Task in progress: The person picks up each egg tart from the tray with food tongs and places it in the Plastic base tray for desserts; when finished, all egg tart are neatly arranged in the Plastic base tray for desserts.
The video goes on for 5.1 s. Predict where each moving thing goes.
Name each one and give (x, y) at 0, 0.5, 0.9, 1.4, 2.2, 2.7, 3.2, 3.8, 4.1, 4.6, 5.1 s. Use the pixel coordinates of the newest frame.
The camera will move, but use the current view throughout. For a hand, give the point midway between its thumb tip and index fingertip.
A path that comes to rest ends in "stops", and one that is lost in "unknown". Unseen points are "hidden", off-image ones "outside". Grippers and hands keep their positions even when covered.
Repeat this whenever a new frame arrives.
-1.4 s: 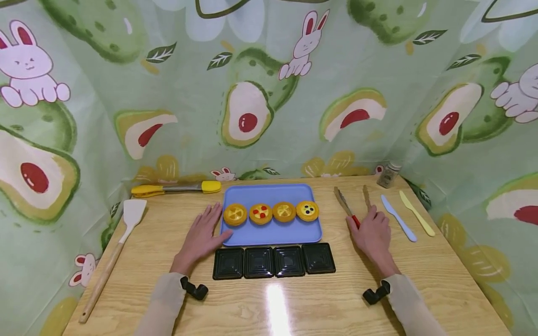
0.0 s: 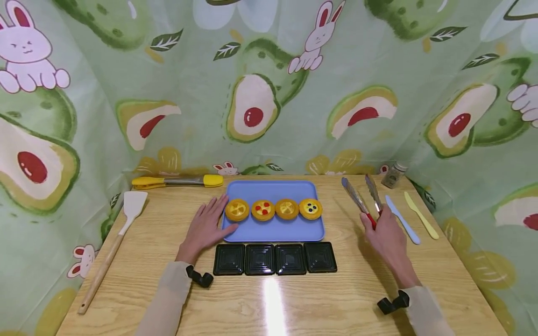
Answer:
red-handled metal tongs: (370, 206) (356, 215) (342, 224) (336, 224) (336, 225) (336, 224) (337, 223) (339, 220) (330, 224) (303, 235) (281, 255)
egg tart with blueberries: (310, 209) (310, 209) (310, 209) (310, 209) (310, 209) (311, 209) (312, 206) (311, 202) (300, 207) (272, 222) (247, 246)
right hand: (369, 211) (358, 220) (343, 228) (335, 229) (336, 231) (338, 231) (339, 230) (339, 228) (331, 231) (304, 236) (280, 253)

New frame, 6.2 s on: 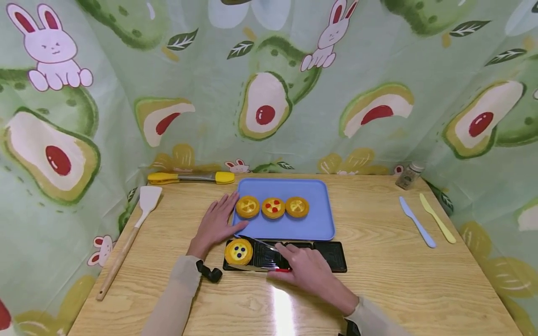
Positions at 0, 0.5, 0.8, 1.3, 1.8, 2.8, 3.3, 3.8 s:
red-handled metal tongs: (274, 259) (274, 258) (280, 250) (305, 229) (320, 222) stops
right hand: (273, 258) (273, 257) (282, 251) (304, 231) (321, 225) (323, 229) stops

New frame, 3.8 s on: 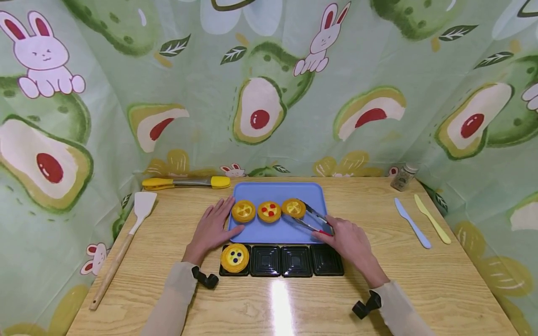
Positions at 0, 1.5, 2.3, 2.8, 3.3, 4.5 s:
red-handled metal tongs: (319, 225) (313, 230) (303, 260) (300, 263) (301, 262) (313, 229)
egg tart with pale fruit pieces: (293, 209) (280, 218) (268, 252) (266, 256) stops
right hand: (322, 232) (316, 238) (303, 260) (300, 262) (301, 262) (313, 236)

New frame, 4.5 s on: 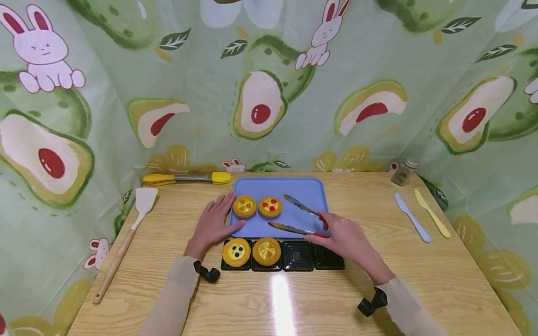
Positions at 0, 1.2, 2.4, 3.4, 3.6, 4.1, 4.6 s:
red-handled metal tongs: (314, 224) (296, 217) (300, 217) (318, 227) (322, 231) (334, 254) (334, 262)
egg tart with red berries: (270, 207) (270, 207) (273, 206) (285, 214) (288, 220) (298, 243) (298, 252)
right hand: (314, 231) (299, 222) (302, 223) (318, 232) (321, 237) (334, 260) (332, 264)

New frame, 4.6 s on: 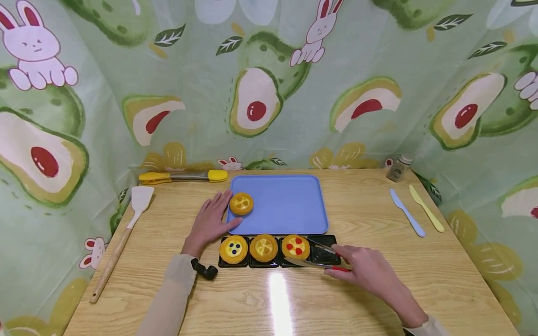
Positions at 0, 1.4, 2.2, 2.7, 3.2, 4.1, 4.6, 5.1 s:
red-handled metal tongs: (330, 258) (329, 245) (298, 213) (282, 209) (275, 206) (274, 206) (285, 202) (311, 209)
egg tart with orange fruit pieces: (241, 204) (241, 204) (241, 204) (241, 204) (241, 204) (241, 203) (252, 196) (276, 199)
right hand: (328, 260) (325, 247) (300, 222) (284, 212) (276, 210) (278, 211) (290, 211) (312, 217)

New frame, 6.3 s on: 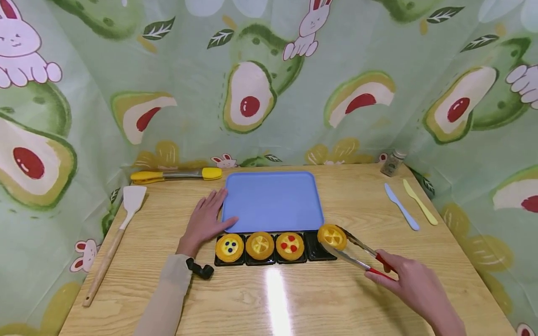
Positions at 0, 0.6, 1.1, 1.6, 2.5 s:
red-handled metal tongs: (371, 260) (362, 264) (360, 264) (365, 240) (355, 212)
egg tart with orange fruit pieces: (332, 238) (324, 242) stops
right hand: (366, 265) (358, 267) (357, 270) (361, 247) (354, 221)

